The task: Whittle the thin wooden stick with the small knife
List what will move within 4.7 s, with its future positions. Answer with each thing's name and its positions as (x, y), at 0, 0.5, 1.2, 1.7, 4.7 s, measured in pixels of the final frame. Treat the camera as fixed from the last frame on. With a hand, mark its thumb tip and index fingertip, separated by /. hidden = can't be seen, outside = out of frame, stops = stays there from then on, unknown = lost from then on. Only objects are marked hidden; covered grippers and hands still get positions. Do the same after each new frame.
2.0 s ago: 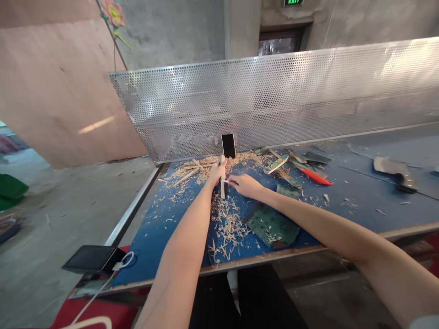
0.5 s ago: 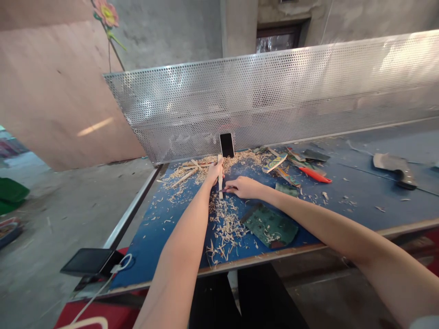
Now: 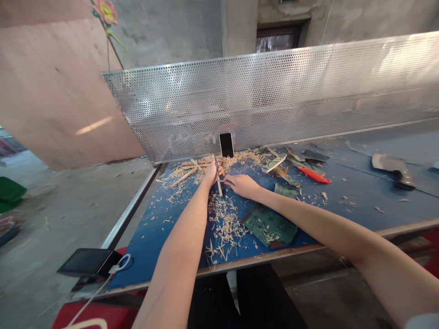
small knife: (226, 182) (227, 188) (227, 188) (228, 197) (228, 186)
left hand: (215, 151)/(218, 164) (217, 152)/(217, 164) (217, 155)/(221, 160) (217, 155)/(217, 163) (224, 159)/(218, 162)
right hand: (226, 182)/(225, 184) (228, 192)/(227, 196) (227, 189)/(225, 191) (232, 195)/(231, 197) (229, 188)/(227, 189)

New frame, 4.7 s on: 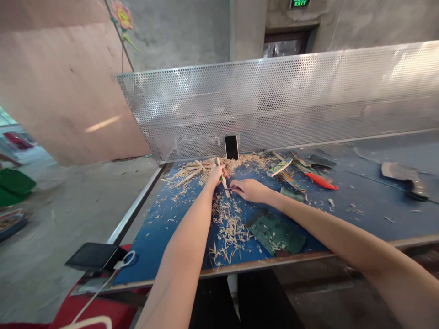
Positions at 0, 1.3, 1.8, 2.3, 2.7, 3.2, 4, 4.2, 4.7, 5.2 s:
left hand: (229, 161)/(222, 163) (223, 156)/(225, 163) (219, 152)/(221, 163) (218, 158)/(218, 162) (222, 159)/(219, 162) unknown
right hand: (233, 190)/(231, 191) (234, 195)/(237, 198) (233, 193)/(234, 196) (234, 196)/(235, 198) (233, 190)/(235, 192) (232, 185)/(234, 190) (233, 192)/(234, 194) (234, 191)/(231, 193) (234, 186)/(232, 190) (233, 192)/(234, 196)

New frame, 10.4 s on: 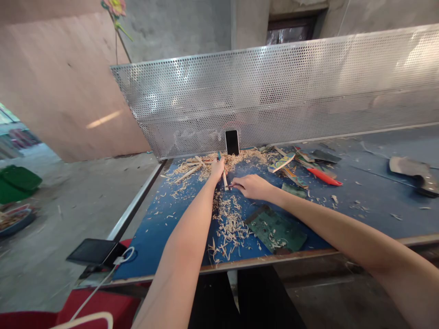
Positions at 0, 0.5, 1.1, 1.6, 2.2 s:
left hand: (225, 155)/(225, 158) (225, 153)/(224, 154) (232, 156)/(228, 156) stops

